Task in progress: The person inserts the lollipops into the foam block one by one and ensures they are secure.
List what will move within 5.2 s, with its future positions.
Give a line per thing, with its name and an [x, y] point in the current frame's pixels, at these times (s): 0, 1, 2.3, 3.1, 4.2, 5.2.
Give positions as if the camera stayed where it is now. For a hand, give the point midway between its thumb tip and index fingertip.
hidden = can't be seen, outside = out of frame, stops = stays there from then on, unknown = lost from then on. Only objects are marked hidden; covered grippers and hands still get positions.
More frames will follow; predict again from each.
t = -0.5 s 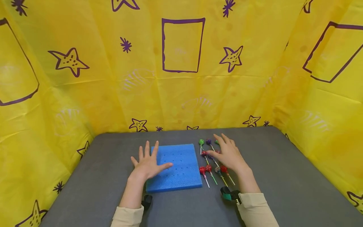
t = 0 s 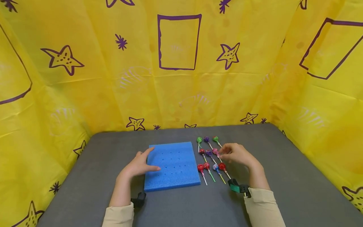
red lollipop with white stick: [222, 167] [222, 167] [203, 153] [176, 143] [161, 143] [161, 145]
left hand: [154, 159] [149, 165] stops
right hand: [218, 157] [218, 168] [201, 155] [173, 144] [159, 143] [158, 145]

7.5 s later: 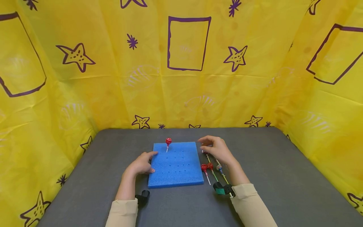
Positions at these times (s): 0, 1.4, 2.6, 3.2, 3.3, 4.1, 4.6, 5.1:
light blue lollipop with yellow stick: [219, 168] [219, 168] [218, 169] [218, 163] [218, 162] [215, 154] [212, 147] [206, 144]
right hand: [198, 146] [217, 166] [216, 170] [215, 164] [215, 163] [213, 155] [209, 148] [203, 144]

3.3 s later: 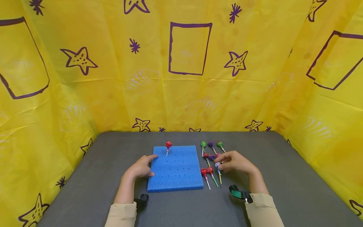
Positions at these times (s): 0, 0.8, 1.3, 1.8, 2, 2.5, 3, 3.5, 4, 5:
light blue lollipop with yellow stick: [218, 166] [216, 157] [212, 151] [206, 148] [203, 147] [194, 145] [185, 145] [180, 145] [179, 145] [177, 145]
right hand: [215, 166] [213, 159] [210, 151] [204, 147] [200, 146] [191, 145] [183, 144] [177, 144] [176, 145] [174, 146]

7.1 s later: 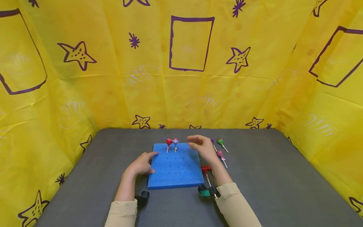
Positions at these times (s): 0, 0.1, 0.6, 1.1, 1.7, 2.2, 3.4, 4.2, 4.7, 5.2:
red lollipop with green stick: hidden [211, 168] [211, 168] [211, 168] [211, 168] [211, 168] [210, 168] [210, 160] [209, 155] [207, 149]
right hand: [186, 142] [189, 142] [199, 145] [206, 153] [209, 163] [208, 167] [207, 169] [206, 162] [205, 157] [204, 149]

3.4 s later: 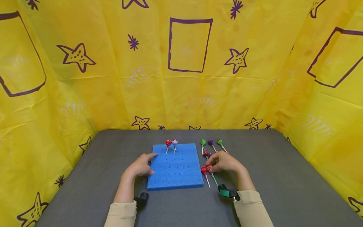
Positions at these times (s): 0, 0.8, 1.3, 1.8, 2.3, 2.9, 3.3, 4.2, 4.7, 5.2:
red lollipop with green stick: [209, 168] [209, 161] [208, 156] [206, 150] [201, 145] [194, 143] [190, 142] [186, 143] [183, 144] [183, 144]
right hand: [206, 170] [206, 163] [204, 157] [203, 150] [197, 145] [190, 142] [186, 142] [183, 144] stops

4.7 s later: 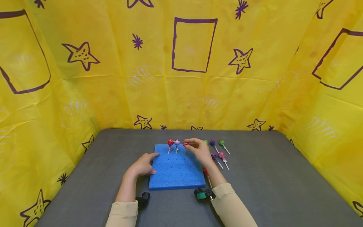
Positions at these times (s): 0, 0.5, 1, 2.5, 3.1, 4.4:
right hand: [183, 144] [183, 145] [186, 144] [205, 151] [206, 161] [204, 172]

